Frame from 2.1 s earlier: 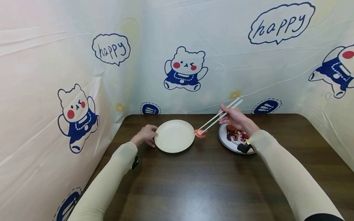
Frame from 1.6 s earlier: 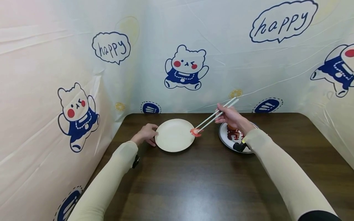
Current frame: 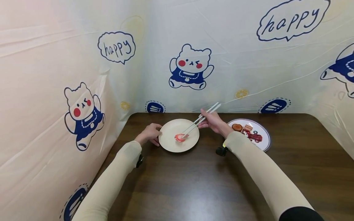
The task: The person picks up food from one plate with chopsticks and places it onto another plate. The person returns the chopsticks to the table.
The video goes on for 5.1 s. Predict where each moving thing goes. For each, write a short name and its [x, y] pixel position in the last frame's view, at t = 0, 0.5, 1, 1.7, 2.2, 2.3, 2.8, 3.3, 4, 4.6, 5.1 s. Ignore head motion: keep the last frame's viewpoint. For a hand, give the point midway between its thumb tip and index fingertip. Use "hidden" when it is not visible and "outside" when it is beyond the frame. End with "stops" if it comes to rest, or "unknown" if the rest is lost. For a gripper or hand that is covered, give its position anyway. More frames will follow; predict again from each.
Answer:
pale green chopsticks: [200, 120] [198, 121] [196, 123] [195, 123] [195, 124] [195, 124] [195, 122] [201, 118] [208, 116] [212, 118] [218, 117]
right hand: [195, 114] [192, 115] [190, 117] [190, 118] [190, 118] [190, 118] [190, 116] [196, 112] [202, 110] [206, 111] [212, 111]

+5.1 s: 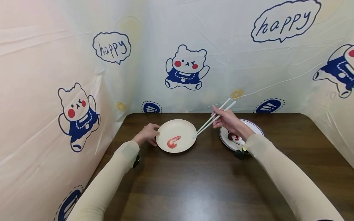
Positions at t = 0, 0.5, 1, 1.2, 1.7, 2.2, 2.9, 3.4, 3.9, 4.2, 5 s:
pale green chopsticks: [213, 117] [221, 118] [228, 118] [232, 118] [240, 118] [247, 117] [259, 117] [262, 119] [263, 120] [262, 119] [259, 119]
right hand: [208, 112] [216, 110] [224, 111] [227, 112] [234, 112] [243, 110] [255, 110] [258, 112] [258, 113] [258, 113] [254, 114]

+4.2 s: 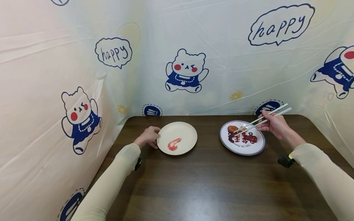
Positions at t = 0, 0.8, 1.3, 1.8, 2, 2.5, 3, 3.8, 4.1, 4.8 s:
pale green chopsticks: [261, 120] [258, 120] [257, 120] [256, 120] [256, 121] [257, 121] [257, 120] [258, 119] [257, 119] [254, 112]
right hand: [256, 114] [253, 115] [253, 115] [250, 116] [250, 116] [251, 116] [251, 115] [251, 114] [251, 113] [249, 107]

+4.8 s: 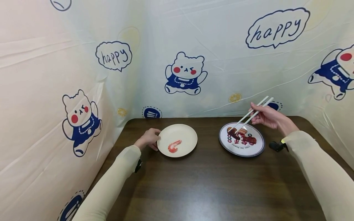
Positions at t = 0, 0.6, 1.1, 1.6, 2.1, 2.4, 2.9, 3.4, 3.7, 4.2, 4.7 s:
pale green chopsticks: [253, 114] [251, 112] [245, 114] [241, 114] [237, 114] [235, 113] [231, 114] [228, 115] [227, 116] [223, 116] [220, 116]
dark red curved octopus tentacle: [232, 133] [230, 132] [225, 132] [221, 133] [218, 132] [215, 132] [212, 132] [209, 133] [207, 134] [203, 134] [201, 135]
right hand: [247, 108] [245, 107] [240, 108] [236, 109] [232, 109] [231, 108] [227, 109] [224, 109] [222, 110] [218, 111] [216, 111]

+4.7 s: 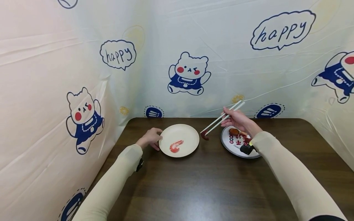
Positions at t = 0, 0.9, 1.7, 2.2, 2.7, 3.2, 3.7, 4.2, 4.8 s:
pale green chopsticks: [223, 117] [217, 119] [211, 122] [207, 124] [206, 123] stops
dark red curved octopus tentacle: [203, 135] [198, 137] [192, 142] [188, 143] [187, 144] stops
right hand: [218, 112] [212, 113] [206, 118] [201, 119] [199, 119] stops

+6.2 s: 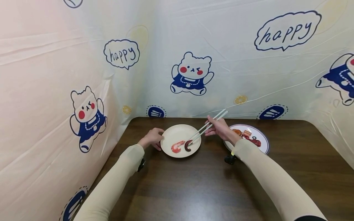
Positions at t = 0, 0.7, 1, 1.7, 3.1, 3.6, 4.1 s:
pale green chopsticks: [208, 126] [211, 124] [213, 125] [214, 126] [221, 127] [229, 125] [239, 124]
right hand: [202, 120] [205, 119] [206, 119] [208, 120] [214, 119] [223, 117] [234, 116]

